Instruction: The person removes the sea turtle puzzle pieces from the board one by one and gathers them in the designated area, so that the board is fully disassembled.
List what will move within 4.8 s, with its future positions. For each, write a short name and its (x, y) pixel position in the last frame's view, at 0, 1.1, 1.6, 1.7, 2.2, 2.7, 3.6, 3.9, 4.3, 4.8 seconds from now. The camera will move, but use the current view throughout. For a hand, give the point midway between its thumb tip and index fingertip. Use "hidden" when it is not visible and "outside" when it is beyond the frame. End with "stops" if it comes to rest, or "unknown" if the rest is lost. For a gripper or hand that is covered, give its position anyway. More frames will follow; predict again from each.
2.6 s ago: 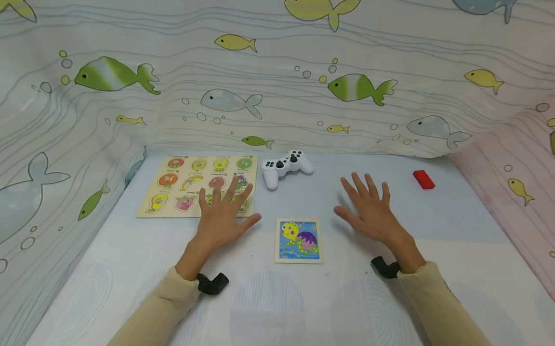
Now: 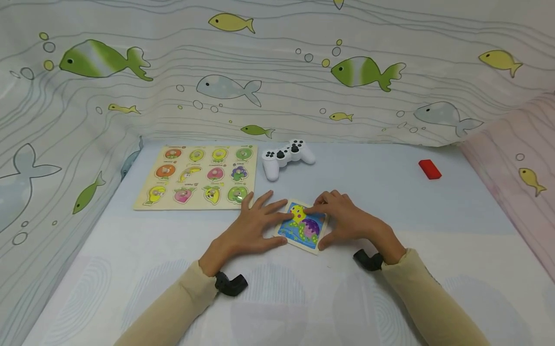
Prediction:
yellow and blue corner jigsaw piece: (297, 210) (299, 209) (299, 208) (299, 208) (300, 208) (300, 207) (306, 199) (315, 190) (325, 184) (326, 181)
right hand: (305, 232) (298, 209) (299, 210) (299, 209) (298, 208) (295, 206) (302, 199) (312, 190) (321, 182) (320, 183)

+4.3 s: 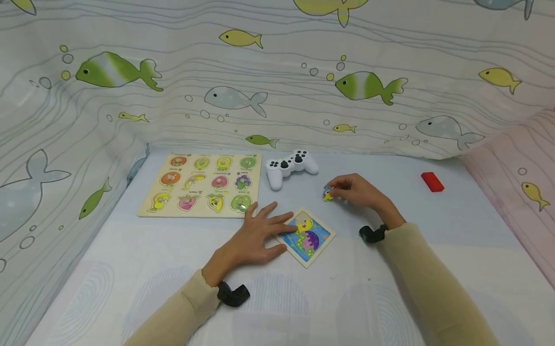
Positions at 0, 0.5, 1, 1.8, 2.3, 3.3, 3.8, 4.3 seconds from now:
yellow and blue corner jigsaw piece: (329, 193) (329, 190) (330, 188) (327, 175) stops
right hand: (324, 191) (323, 192) (324, 188) (322, 175) (324, 175) (323, 201) (308, 223) (307, 223)

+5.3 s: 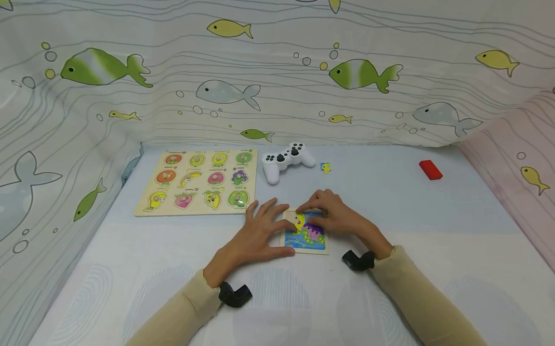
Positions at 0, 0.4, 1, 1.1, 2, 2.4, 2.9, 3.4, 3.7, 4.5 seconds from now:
yellow and blue edge jigsaw piece: (303, 219) (303, 219) (303, 219) (303, 219) (302, 219) (302, 218) (303, 218) (305, 216) (305, 212) (321, 197)
right hand: (298, 219) (296, 219) (297, 220) (297, 219) (301, 217) (299, 216) (300, 215) (302, 215) (304, 213) (320, 194)

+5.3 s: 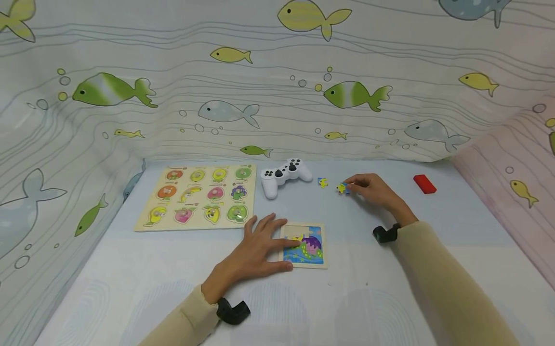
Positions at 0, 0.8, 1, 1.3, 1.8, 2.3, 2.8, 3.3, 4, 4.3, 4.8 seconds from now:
right hand: (342, 186) (340, 189) (341, 189) (342, 187) (340, 184) (339, 181) (338, 181) (342, 180) (327, 204) (317, 219) (309, 237)

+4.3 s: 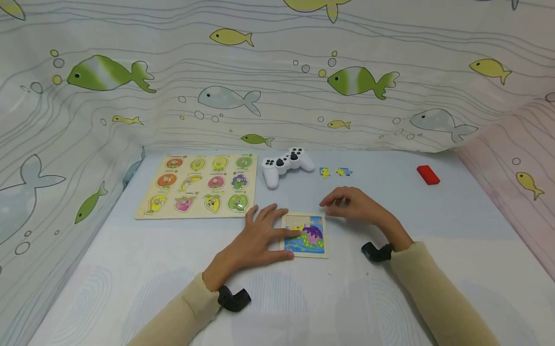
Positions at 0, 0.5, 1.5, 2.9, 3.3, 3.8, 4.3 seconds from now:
blue corner jigsaw piece: (317, 221) (316, 222) (316, 222) (317, 221) (317, 220) (318, 220) (325, 211)
right hand: (319, 210) (310, 228) (310, 230) (310, 224) (312, 223) (313, 223) (320, 213)

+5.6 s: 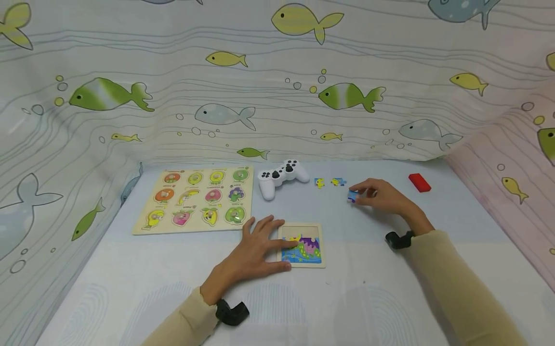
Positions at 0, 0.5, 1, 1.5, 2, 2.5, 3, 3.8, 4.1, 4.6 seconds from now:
blue corner jigsaw piece: (353, 196) (360, 191) (359, 187) (359, 187) (357, 183) stops
right hand: (349, 197) (356, 191) (354, 188) (354, 188) (353, 185) (353, 183) (354, 180) (318, 216) (303, 235) (299, 240)

